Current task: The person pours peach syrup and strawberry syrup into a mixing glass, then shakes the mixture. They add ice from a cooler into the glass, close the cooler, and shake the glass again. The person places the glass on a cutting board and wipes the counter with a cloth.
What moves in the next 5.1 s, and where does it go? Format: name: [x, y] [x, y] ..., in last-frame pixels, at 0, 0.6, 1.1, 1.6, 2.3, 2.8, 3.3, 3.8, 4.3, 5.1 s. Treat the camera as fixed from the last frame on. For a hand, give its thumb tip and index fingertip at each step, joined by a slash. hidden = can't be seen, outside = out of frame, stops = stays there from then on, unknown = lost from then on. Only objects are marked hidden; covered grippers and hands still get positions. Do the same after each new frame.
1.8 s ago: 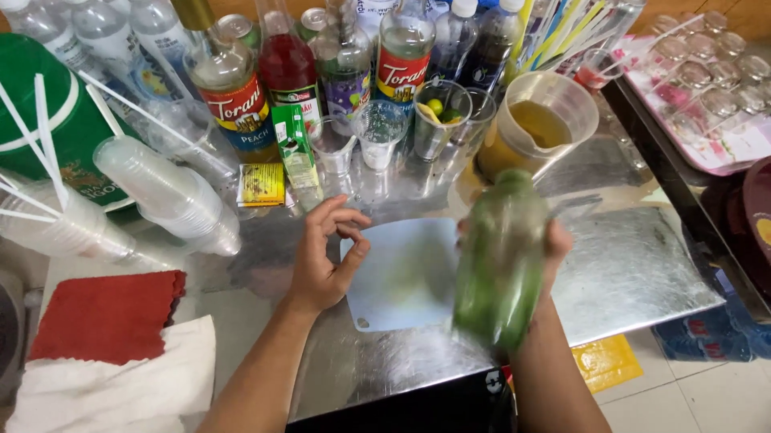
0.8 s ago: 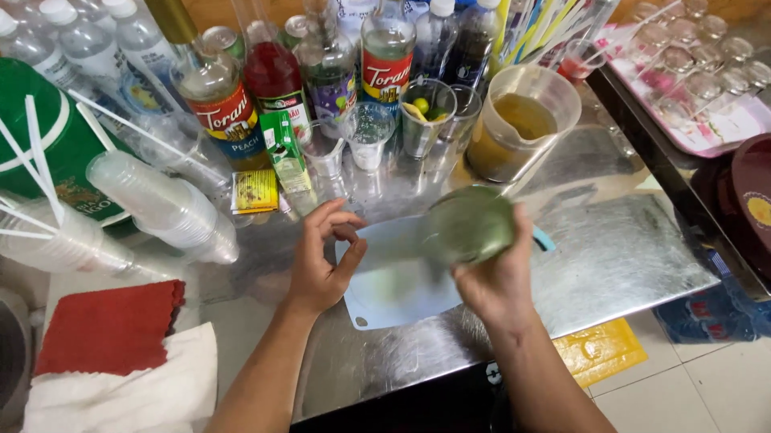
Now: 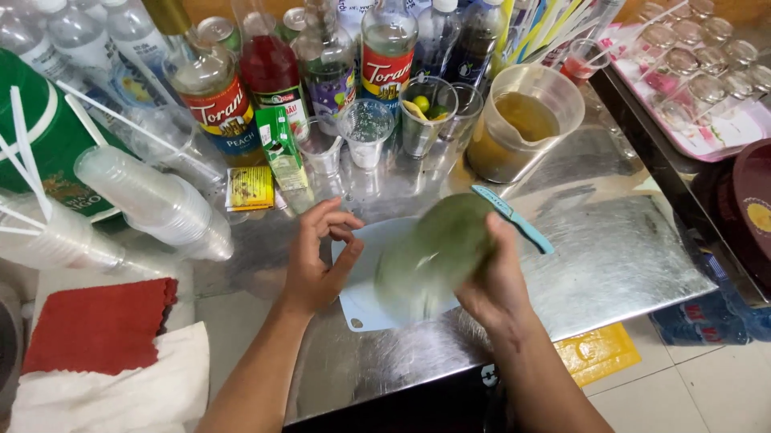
clear shaker cup with measuring marks: [419, 271] [442, 199] [416, 275] [438, 218] [403, 259] [356, 237] [356, 221] [350, 222] [364, 211] [398, 223]
clear domed shaker strainer lid: [458, 226] [496, 198] [462, 215] [489, 197] [455, 202] [382, 174] [369, 163] [361, 166] [444, 162] [458, 195]
small clear shaker cap: hidden hidden [483, 190] [483, 185] [484, 178] [402, 139] [375, 126] [362, 132] [484, 143] hidden
left hand: [359, 239]/[338, 200] [354, 236]/[333, 197] [355, 237]/[334, 198] [350, 235]/[329, 196] [354, 241]/[337, 198] [374, 282]/[362, 212] [388, 261]/[346, 200] [382, 269]/[351, 207] [370, 245]/[270, 192] [255, 224]/[257, 189]
right hand: [499, 202]/[467, 199] [520, 189]/[504, 179] [470, 216]/[489, 188] [509, 189]/[499, 169] [445, 219]/[498, 169] [380, 204]/[392, 83] [341, 147]/[349, 112] [333, 153]/[335, 127] [411, 188]/[489, 125] [488, 197]/[483, 175]

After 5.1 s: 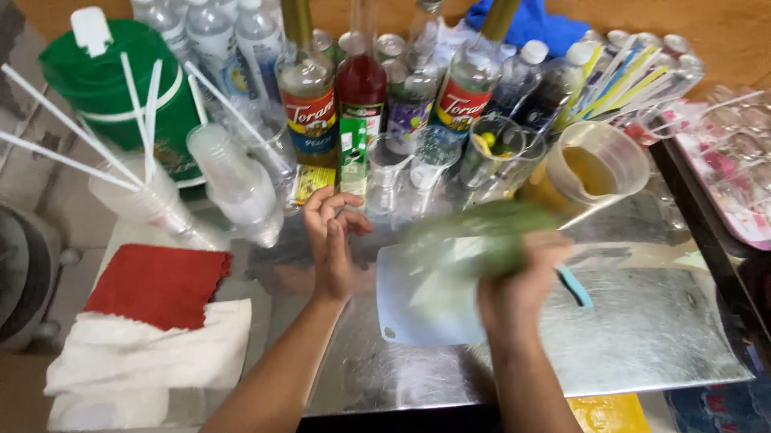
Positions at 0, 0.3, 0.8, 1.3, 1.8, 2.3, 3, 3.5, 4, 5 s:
clear shaker cup with measuring marks: [448, 247] [431, 268] [443, 279] [412, 319] [464, 246] [422, 297] [448, 263] [445, 264] [452, 198] [456, 201]
clear domed shaker strainer lid: [512, 231] [487, 242] [506, 241] [460, 259] [534, 227] [478, 243] [512, 230] [507, 225] [467, 164] [476, 171]
small clear shaker cap: hidden hidden [537, 230] [480, 235] [567, 226] [505, 225] [545, 223] [535, 206] [476, 143] [487, 154]
left hand: [328, 221]/[329, 190] [346, 225]/[345, 194] [349, 226]/[351, 196] [348, 224]/[349, 193] [351, 226]/[350, 194] [354, 226]/[353, 195] [358, 229]/[356, 196] [363, 230]/[366, 200] [379, 234]/[378, 205] [356, 245]/[357, 215]
right hand: [545, 239]/[539, 217] [511, 247]/[509, 217] [504, 245]/[528, 227] [466, 261]/[503, 226] [528, 241]/[561, 221] [489, 248]/[512, 222] [513, 230]/[541, 218] [480, 242]/[556, 189] [433, 201]/[471, 124] [373, 287]/[377, 295]

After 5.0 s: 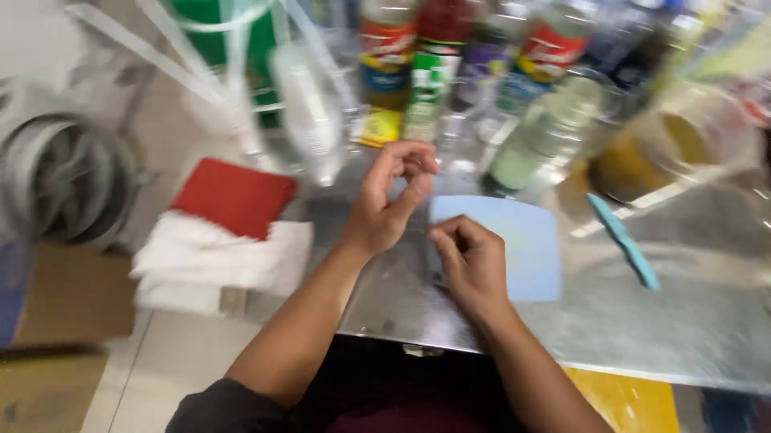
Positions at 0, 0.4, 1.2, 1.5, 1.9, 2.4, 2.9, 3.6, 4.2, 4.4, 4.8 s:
red cloth: [234, 197] [234, 197] [295, 200] [351, 233] [368, 218] [422, 209] [510, 248] [545, 318] [353, 209] [335, 201] [293, 204]
light blue cutting board: [496, 248] [496, 248] [496, 248] [496, 248] [499, 247] [524, 313] [632, 343] [624, 347] [512, 273] [499, 268] [491, 260]
left hand: [426, 177]/[428, 149] [209, 217]/[197, 192] [279, 210]/[277, 179] [328, 233]/[339, 202] [399, 242]/[377, 188] [435, 250]/[445, 197] [517, 295]/[547, 244] [545, 368]/[575, 333] [387, 235]/[361, 181] [374, 218]/[337, 173] [331, 203]/[274, 176]
right hand: [429, 229]/[431, 237] [290, 246]/[265, 221] [304, 213]/[288, 190] [353, 258]/[348, 218] [460, 313]/[461, 287] [501, 377]/[497, 368] [671, 416]/[650, 423] [659, 411]/[650, 429] [486, 314]/[481, 319] [468, 307]/[462, 309] [465, 316]/[470, 310]

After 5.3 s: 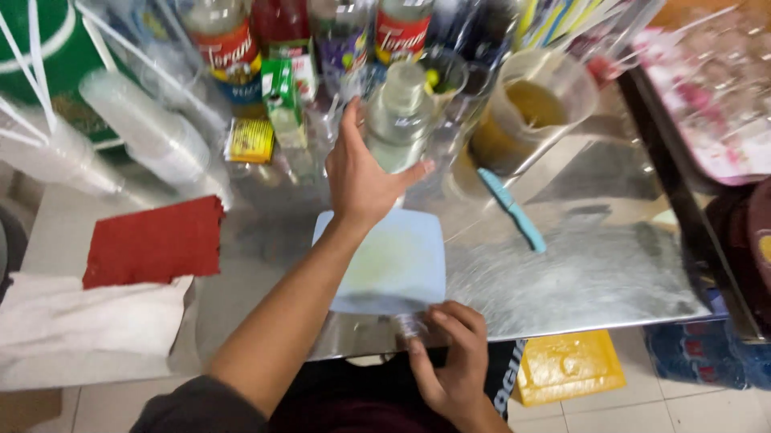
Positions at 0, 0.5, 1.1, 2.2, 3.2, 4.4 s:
clear shaker cup with measuring marks: [395, 144] [388, 145] [484, 372] [477, 398] [510, 395] [515, 385]
clear domed shaker strainer lid: [401, 111] [401, 120] [505, 378] [492, 403] [541, 394] [620, 389]
small clear shaker cap: [405, 83] [412, 99] [528, 372] [414, 263] stops
left hand: [428, 168]/[357, 103] [425, 172]/[371, 106] outside/[504, 325] outside/[501, 363] outside/[539, 387] [504, 422]/[533, 367]
right hand: [415, 338]/[436, 314] [471, 355]/[486, 340] [490, 365]/[534, 359] [496, 416]/[553, 346] [532, 409]/[572, 366] [589, 405]/[671, 384]

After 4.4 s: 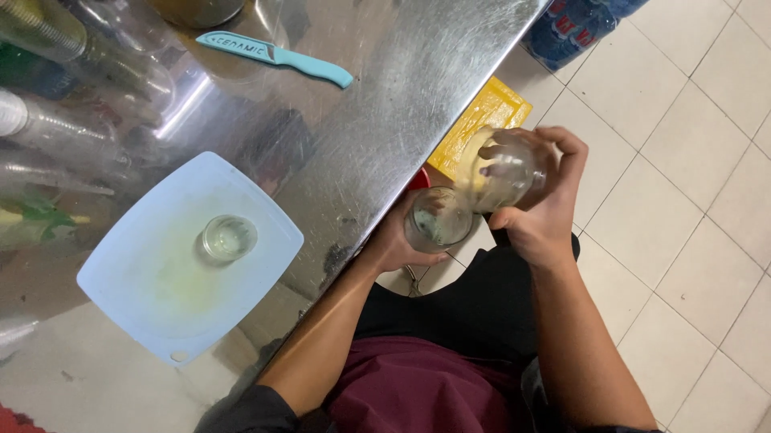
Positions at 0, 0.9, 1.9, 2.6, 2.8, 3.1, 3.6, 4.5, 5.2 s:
clear shaker cup with measuring marks: [438, 219] [427, 217] [431, 210] [449, 214] [446, 221] [436, 230] [429, 227] [423, 232] [433, 243]
clear domed shaker strainer lid: [506, 168] [228, 217] hidden [180, 247] stops
yellow cooler lid: [479, 135] [479, 135] [477, 129] [494, 119] [543, 107] [497, 107] [500, 57] [493, 43] [493, 43]
white foam cooler box: hidden hidden hidden [503, 131] [503, 131] [503, 131] [503, 131] [466, 128] [537, 138]
left hand: [448, 262]/[440, 194] [372, 224]/[338, 169] [454, 233]/[433, 181] [468, 239]/[449, 187] [462, 249]/[444, 196] [448, 262]/[431, 208] [443, 257]/[426, 204] [445, 255]/[423, 203] [454, 272]/[436, 212]
right hand: [483, 222]/[542, 127] [213, 280]/[191, 168] [473, 186]/[476, 191] [488, 166]/[489, 171] [520, 178]/[518, 177] [525, 184]/[521, 173] [515, 61]/[516, 60] [459, 184]/[473, 190] [522, 205]/[534, 204]

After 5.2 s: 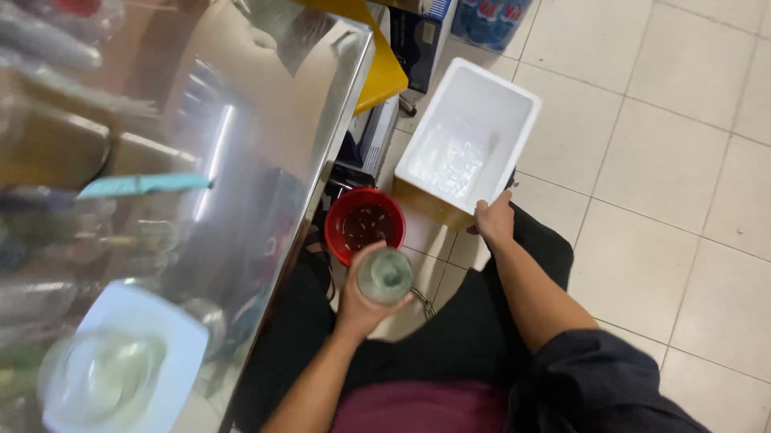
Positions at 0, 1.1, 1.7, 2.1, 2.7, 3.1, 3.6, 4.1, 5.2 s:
clear shaker cup with measuring marks: [384, 277] [362, 267] [374, 283] [369, 274] [358, 270] [361, 258] [405, 266] [400, 265] [395, 263]
white foam cooler box: [466, 138] [408, 213] stops
clear plastic scoop cup: hidden hidden hidden [404, 235] [388, 242] [413, 240] [432, 226] [424, 228] [432, 216]
left hand: [413, 300]/[379, 246] [400, 292]/[358, 242] [393, 300]/[365, 251] [388, 290]/[361, 244] [381, 291]/[345, 244] [385, 285]/[347, 244] [414, 303]/[389, 249] [410, 300]/[385, 248] [409, 297]/[381, 245]
right hand: [480, 206]/[496, 199] [409, 294]/[426, 308] [400, 209]/[398, 198] [417, 216]/[411, 213] [405, 260]/[406, 258] [426, 237]/[435, 240] [434, 252]/[447, 264] [426, 253]/[438, 266] [437, 238]/[446, 247]

